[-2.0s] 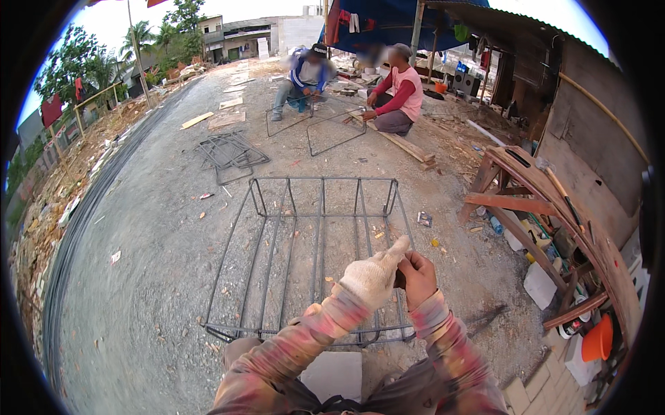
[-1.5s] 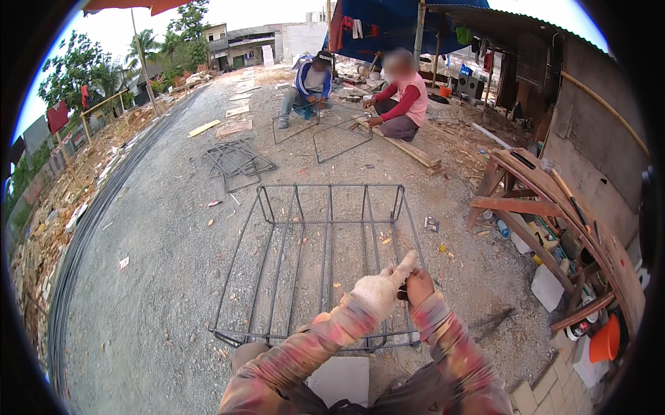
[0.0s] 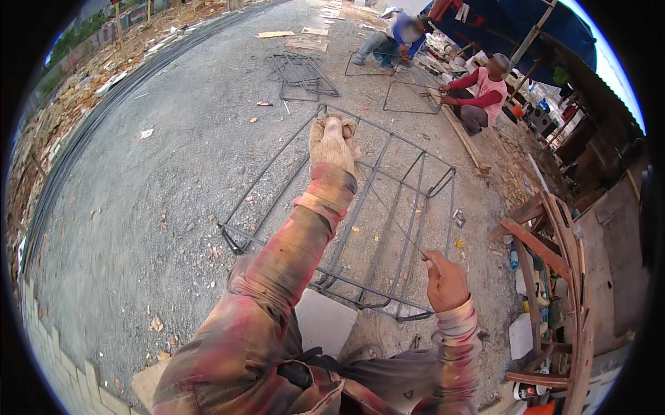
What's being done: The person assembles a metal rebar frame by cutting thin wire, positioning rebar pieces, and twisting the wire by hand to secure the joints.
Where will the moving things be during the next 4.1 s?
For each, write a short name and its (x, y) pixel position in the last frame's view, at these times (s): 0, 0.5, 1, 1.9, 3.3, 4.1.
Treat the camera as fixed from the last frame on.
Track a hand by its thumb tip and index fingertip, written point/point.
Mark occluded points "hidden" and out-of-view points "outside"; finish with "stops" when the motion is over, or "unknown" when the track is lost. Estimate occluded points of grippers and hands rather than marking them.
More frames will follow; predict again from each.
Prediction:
thin tie wire strand: (390, 214) (395, 207) (407, 186) (437, 161) (473, 170) (475, 185)
left hand: (340, 121)/(342, 118) (323, 132)/(327, 136) (286, 89)/(292, 94) (436, 180)/(437, 176) (457, 194)/(461, 194) (464, 197)/(468, 202)
right hand: (432, 265)/(430, 257) (451, 249)/(448, 240) (485, 269)/(483, 257) (506, 283)/(501, 267) (493, 165)/(497, 144) (496, 169)/(493, 159)

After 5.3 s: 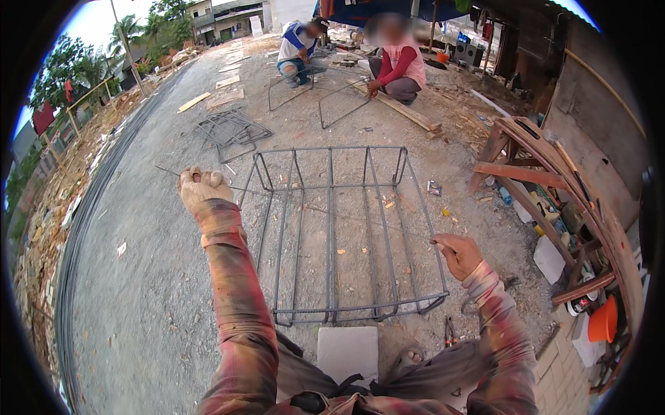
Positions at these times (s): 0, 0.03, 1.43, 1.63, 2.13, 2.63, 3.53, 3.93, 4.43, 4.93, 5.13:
thin tie wire strand: (306, 207) (305, 210) (339, 236) (337, 250) (317, 263) (349, 231) (361, 240) (370, 282) (389, 255) (330, 294) (316, 302)
left hand: (190, 168)/(193, 170) (187, 169)/(189, 171) (239, 171)/(244, 166) (229, 175)/(236, 173) (199, 178)/(210, 177) (202, 174)/(204, 179) (196, 188)/(202, 192) (204, 195)/(210, 201) (200, 197)/(209, 208) (113, 239)/(123, 251) (71, 285)/(83, 296)
right hand: (444, 246)/(435, 240) (445, 251)/(438, 244) (457, 276)/(453, 272) (452, 295)/(446, 290) (471, 317)/(465, 317) (528, 267)/(523, 264) (551, 267)/(545, 265) (543, 316)/(538, 318) (557, 287)/(550, 295) (513, 299)/(505, 304) (463, 271)/(461, 280)

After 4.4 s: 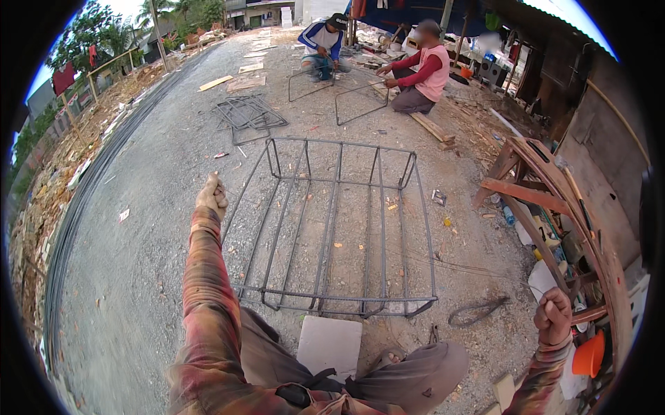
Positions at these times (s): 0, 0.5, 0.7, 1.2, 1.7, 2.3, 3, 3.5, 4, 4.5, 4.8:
thin tie wire strand: (379, 249) (316, 278) (303, 285) (284, 339) (300, 277) (291, 309) (265, 289) (227, 316) (343, 306) (293, 238) (308, 262)
left hand: (207, 171)/(214, 183) (116, 199)/(124, 212) (67, 237)/(77, 250) (141, 265)/(153, 229) unknown
right hand: (544, 308)/(537, 315) (498, 312)/(489, 317) (452, 278)/(449, 287) (374, 291)/(370, 293) (443, 266)/(440, 268) (402, 271)/(395, 271) (404, 265)/(400, 262) (372, 295)/(365, 293) (361, 304)/(359, 302) (361, 277)/(367, 276) (309, 317)/(330, 317)

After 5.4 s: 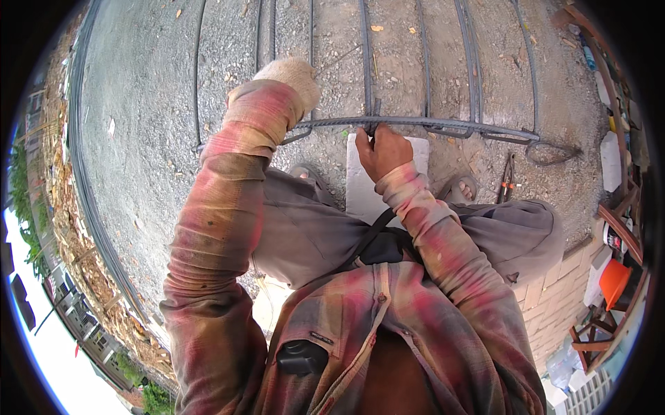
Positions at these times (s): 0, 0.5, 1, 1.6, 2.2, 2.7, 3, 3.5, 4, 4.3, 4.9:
thin tie wire strand: (330, 62) (360, 107) (370, 97) (379, 119) (354, 129) (363, 124) (371, 127) (373, 116) (373, 117) (376, 129) (348, 213)
left hand: (309, 80)/(306, 81) (354, 112)/(353, 108) (356, 109)/(358, 108) (365, 127)/(352, 118) (367, 125)/(345, 119) (370, 121)/(352, 117) (378, 130)/(358, 121) (379, 120)/(360, 110) (371, 127)/(350, 122) (374, 127)/(354, 122) (374, 155)/(377, 156)
right hand: (361, 132)/(377, 139) (375, 131)/(386, 132) (422, 101)/(408, 101) (387, 133)/(381, 138) (347, 142)/(344, 132) (354, 127)/(377, 128) (356, 123)/(360, 121) (370, 125)/(365, 118) (369, 124)/(367, 118) (384, 132)/(381, 138) (376, 147)/(365, 155)

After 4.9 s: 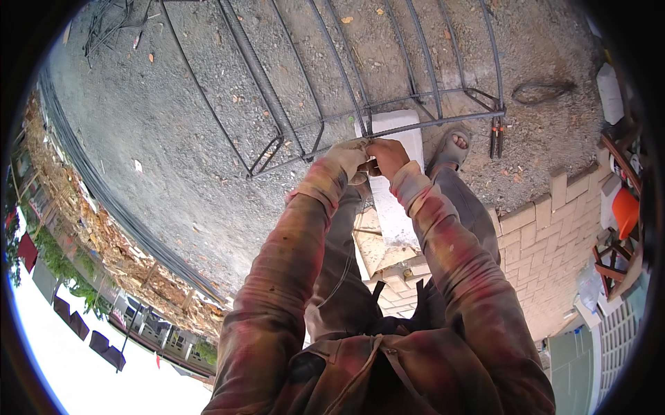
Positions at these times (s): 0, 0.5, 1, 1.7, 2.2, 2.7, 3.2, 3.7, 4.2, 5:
thin tie wire strand: (362, 197) (364, 145) (339, 201) (355, 153) (369, 182) (372, 152) (374, 154) (388, 149) (375, 154) hidden
pliers with orange and black handles: (497, 135) (497, 135) (497, 135) (504, 138) (434, 186) (386, 167) (381, 168) (396, 164) (380, 181) (380, 175)
left hand: (369, 153)/(371, 152) (371, 146)/(365, 150) (352, 147)/(352, 156) (359, 151)/(350, 158) (365, 146)/(367, 151) (378, 152)/(381, 156) (377, 152)/(384, 157) (411, 139)/(422, 153) (395, 153)/(404, 167) (400, 158)/(399, 172)
right hand: (368, 146)/(363, 151) (365, 166)/(361, 163) (421, 161)/(419, 161) (488, 150)/(495, 150) (436, 228)/(436, 203) (414, 202)/(415, 179) (409, 192)/(410, 184) (421, 209)/(439, 186) (401, 218)/(400, 218) (378, 219)/(388, 220)

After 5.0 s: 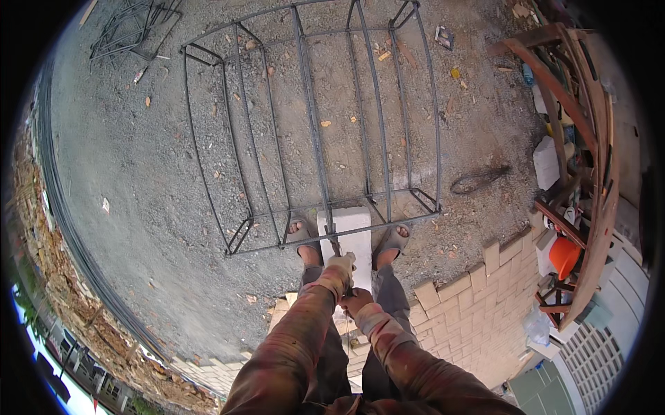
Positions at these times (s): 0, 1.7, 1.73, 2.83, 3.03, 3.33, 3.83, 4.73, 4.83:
thin tie wire strand: hidden (304, 270) (302, 271) (372, 202) (374, 208) (374, 220) (365, 230) (368, 222) (370, 221)
pliers with orange and black handles: (341, 265) (321, 281) (320, 282) (287, 234) (287, 234) (287, 234) hidden hidden hidden
left hand: (354, 250)/(352, 261) (311, 271)/(311, 274) (308, 271)/(309, 275) (370, 209)/(370, 209) (366, 215)/(366, 213) (370, 225)/(368, 220) (379, 227)/(369, 225) (372, 227)/(361, 225) (374, 225)/(363, 223)
right hand: (335, 297)/(342, 298) (320, 317)/(313, 312) (321, 316)/(313, 311) (388, 199)/(383, 189) (389, 203)/(384, 200) (396, 223)/(393, 224) (358, 237)/(356, 233) (367, 218)/(362, 216) (374, 217)/(371, 215)

